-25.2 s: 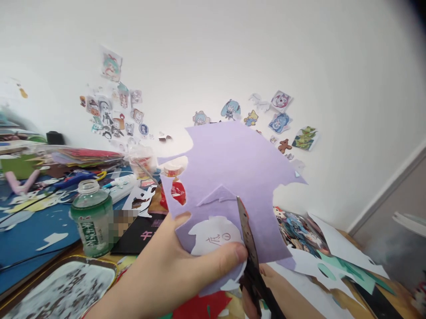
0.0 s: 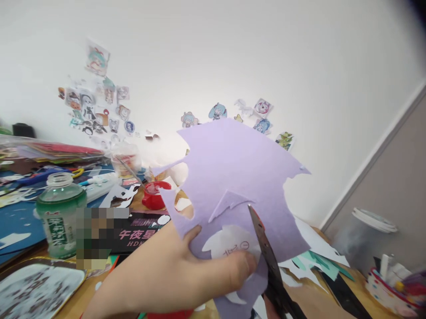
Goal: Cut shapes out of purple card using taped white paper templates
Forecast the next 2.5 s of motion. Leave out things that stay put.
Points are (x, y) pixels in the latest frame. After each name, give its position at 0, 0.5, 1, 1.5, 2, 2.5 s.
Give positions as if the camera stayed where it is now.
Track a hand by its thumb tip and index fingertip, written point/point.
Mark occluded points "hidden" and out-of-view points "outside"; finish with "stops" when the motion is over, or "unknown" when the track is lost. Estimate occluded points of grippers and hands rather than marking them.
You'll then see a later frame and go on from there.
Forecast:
purple card sheet: (234, 191) (217, 176) (232, 185) (241, 191) stops
white paper template: (231, 250) (209, 186) (243, 213) (253, 225) (257, 230) (260, 234)
black scissors: hidden hidden outside (421, 262) (407, 241) (396, 240)
left hand: (249, 249)/(255, 229) (225, 179)/(216, 179) (260, 212)/(247, 200) (268, 227)/(253, 212) (266, 236)/(258, 227) (269, 239)/(270, 233)

